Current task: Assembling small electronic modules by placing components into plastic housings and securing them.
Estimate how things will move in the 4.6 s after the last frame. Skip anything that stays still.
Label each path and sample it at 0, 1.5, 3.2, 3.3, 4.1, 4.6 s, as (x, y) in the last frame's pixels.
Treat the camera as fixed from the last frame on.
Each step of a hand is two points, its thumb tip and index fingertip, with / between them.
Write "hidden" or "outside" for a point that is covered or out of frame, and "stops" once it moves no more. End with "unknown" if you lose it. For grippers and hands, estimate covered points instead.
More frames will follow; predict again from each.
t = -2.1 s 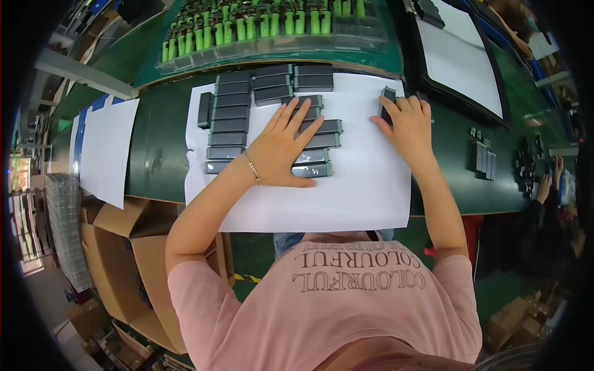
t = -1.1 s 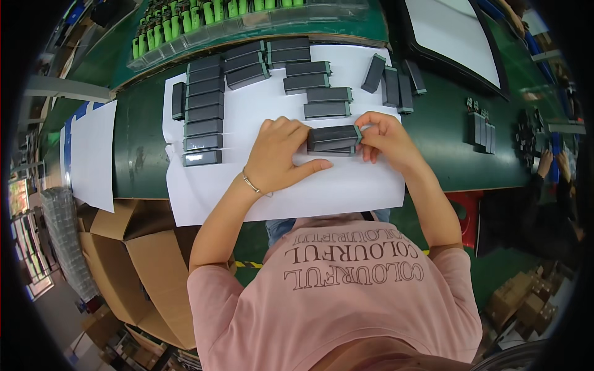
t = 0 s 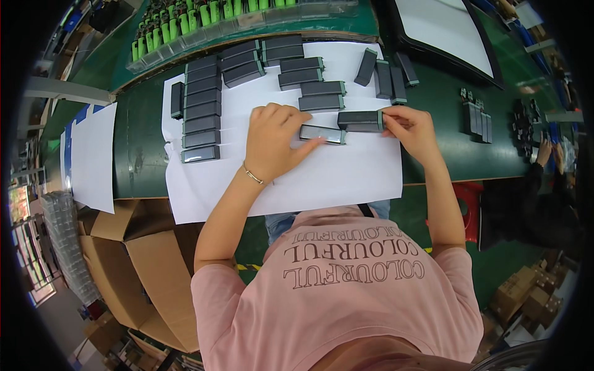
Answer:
gray plastic housing: (360, 121) (351, 97) (352, 110) (353, 112) (374, 154) (391, 131)
gray plastic housing: (322, 134) (326, 112) stops
green battery with circuit board: hidden hidden (401, 109) (404, 112) (389, 136) hidden
left hand: (316, 136)/(306, 119) (352, 116)/(347, 86) (385, 130)/(365, 113) (387, 131)/(368, 114) (393, 135)/(395, 145) (382, 112)/(397, 116)
right hand: (386, 120)/(381, 116) (376, 85)/(382, 103) (412, 110)/(388, 106) (415, 112)/(390, 108) (389, 154)/(372, 121) (384, 149)/(400, 141)

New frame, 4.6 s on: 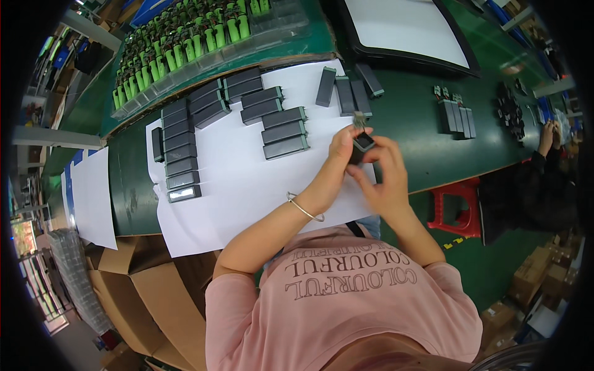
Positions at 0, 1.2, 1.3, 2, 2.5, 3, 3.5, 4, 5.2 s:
gray plastic housing: (360, 148) (434, 111) stops
gray plastic housing: (286, 147) (300, 157) (302, 159) (341, 170) (338, 172) (415, 114) (428, 109) stops
gray plastic housing: (284, 133) (284, 133) (284, 133) (284, 133) (284, 133) (295, 139) (305, 145) (293, 135) (340, 165)
green battery with circuit board: hidden (274, 2) (274, 3) (353, 157) (340, 157) hidden hidden hidden hidden
green battery with circuit board: hidden hidden hidden hidden hidden hidden (247, 7) (243, 25) (345, 152)
left hand: (343, 133)/(364, 132) (303, 171)/(308, 158) (306, 172)/(309, 156) (353, 175)/(351, 153) (339, 157)/(350, 163) (322, 146)/(317, 122) (308, 155)/(301, 136) (299, 143)/(294, 125) (345, 148)/(355, 160)
right hand: (354, 168)/(368, 158) (266, 8)/outside (268, 7)/outside (359, 168)/(357, 143) (347, 182)/(357, 156) (404, 111)/(415, 110) (283, 35)/(289, 19) (244, 30)/(247, 14) (352, 165)/(346, 131)

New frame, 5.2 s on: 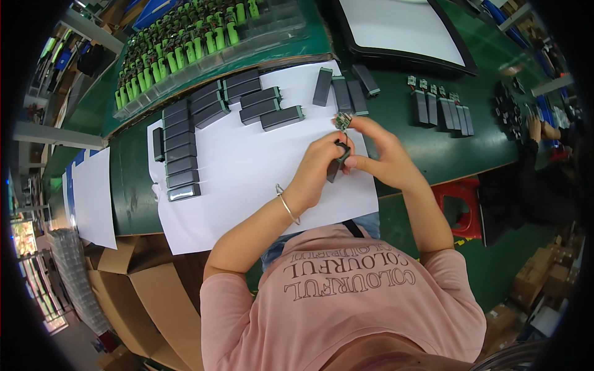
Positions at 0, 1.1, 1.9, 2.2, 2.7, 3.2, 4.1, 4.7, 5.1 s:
gray plastic housing: (337, 163) (416, 105) stops
gray plastic housing: (281, 118) (296, 129) (307, 132) (335, 148) (330, 157) (357, 127) (388, 110) (404, 101) (404, 101)
gray plastic housing: (260, 111) (260, 111) (260, 111) (260, 111) (260, 111) (260, 111) (277, 123) (280, 122) (315, 138)
green battery with circuit board: hidden hidden (341, 73) (361, 114) (334, 137) hidden hidden hidden hidden
green battery with circuit board: hidden hidden hidden hidden hidden hidden (226, 39) (255, 43) (341, 107)
left hand: (341, 145)/(351, 157) (301, 141)/(298, 121) (323, 141)/(315, 123) (348, 161)/(340, 144) (327, 130)/(345, 138) (328, 120)/(336, 109) (286, 135)/(284, 108) (293, 131)/(290, 117) (329, 153)/(329, 137)
right hand: (348, 162)/(342, 128) (263, 38)/(274, 30) (343, 71)/(337, 61) (371, 117)/(360, 108) (349, 167)/(351, 125) (357, 131)/(370, 122) (219, 39)/(224, 24) (257, 36)/(253, 28) (352, 100)/(338, 87)

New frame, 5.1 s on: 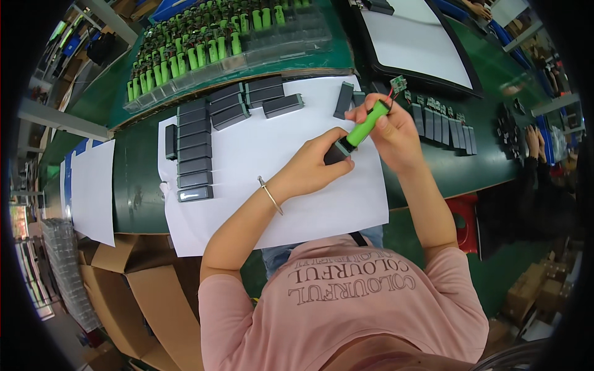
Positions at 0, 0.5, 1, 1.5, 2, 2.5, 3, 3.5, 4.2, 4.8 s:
gray plastic housing: (338, 151) (344, 169) (353, 157) (352, 153) (413, 117) (411, 121) (410, 124) stops
gray plastic housing: (283, 105) (283, 105) (283, 105) (283, 105) (290, 102) (307, 122) (299, 118) (311, 131) (303, 131) (411, 119)
green battery with circuit board: (368, 123) (354, 153) hidden hidden hidden hidden hidden hidden hidden hidden
green battery with circuit board: hidden hidden hidden hidden hidden hidden (289, 12) (323, 113) hidden hidden
left hand: (349, 166)/(349, 151) (355, 146)/(364, 161) (351, 134)/(365, 139) (350, 132)/(363, 130) (300, 123)/(296, 95) (308, 136)/(303, 116) (317, 122)/(304, 110) (328, 137)/(322, 121) (290, 119)/(304, 122) (332, 154)/(339, 134)
right hand: (380, 119)/(364, 104) (367, 168)/(361, 137) (353, 167)/(364, 152) (351, 162)/(362, 150) (408, 114)/(418, 111) (348, 58)/(354, 52) (285, 12)/(297, 3) (321, 124)/(321, 103) (304, 162)/(308, 134) (411, 110)/(422, 114)

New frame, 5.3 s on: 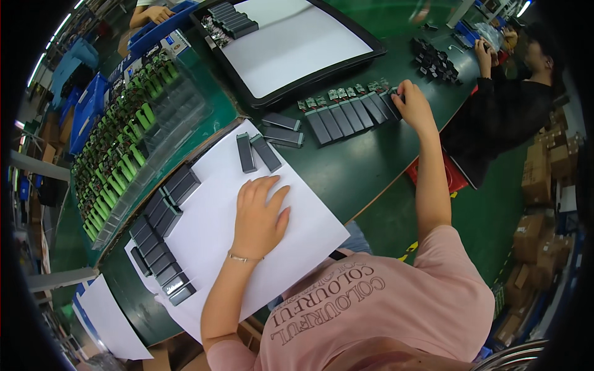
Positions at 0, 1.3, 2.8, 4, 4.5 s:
gray plastic housing: (246, 153) (246, 153) (246, 153) (243, 161) (246, 184)
gray plastic housing: (283, 136) (283, 136) (283, 136) (275, 150) hidden
black tray with white liner: (286, 42) (286, 42) (275, 33) (260, 47) (260, 47)
left hand: (284, 209)/(286, 189) (329, 158)/(321, 122) (276, 188)/(260, 157) (256, 171)/(234, 152) (251, 193)/(239, 178)
right hand: (394, 93)/(403, 90) (393, 103)/(401, 93) (220, 70)/(220, 55) (273, 159)/(270, 142) (149, 113)/(158, 96)

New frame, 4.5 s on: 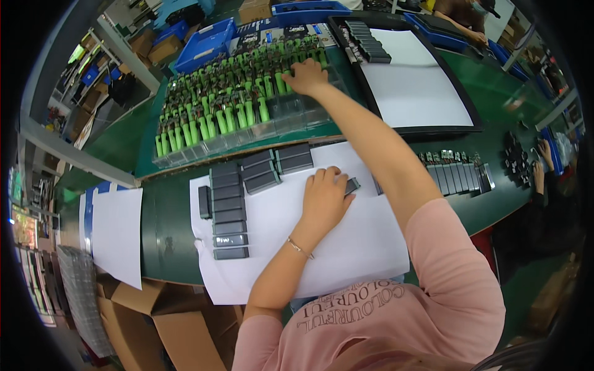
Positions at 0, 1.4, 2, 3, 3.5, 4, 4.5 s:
gray plastic housing: (350, 186) (340, 199) (347, 194) (342, 201) (378, 190) (469, 172) hidden
gray plastic housing: (378, 185) (378, 185) (378, 185) (378, 185) (378, 185) (378, 185) (345, 184)
green battery with circuit board: (291, 80) (359, 173) (362, 171) (345, 188) hidden hidden hidden
left hand: (347, 197)/(344, 179) (355, 187)/(353, 184) (364, 205)/(357, 187) (338, 178)/(349, 189) (333, 180)/(361, 173) (371, 196)/(365, 172) (338, 201)/(334, 183)
right hand: (281, 80)/(293, 71) (371, 166)/(355, 159) (377, 164)/(355, 156) (347, 193)/(346, 176) (364, 198)/(374, 189) (463, 166)/(470, 163) (352, 120)/(354, 111)

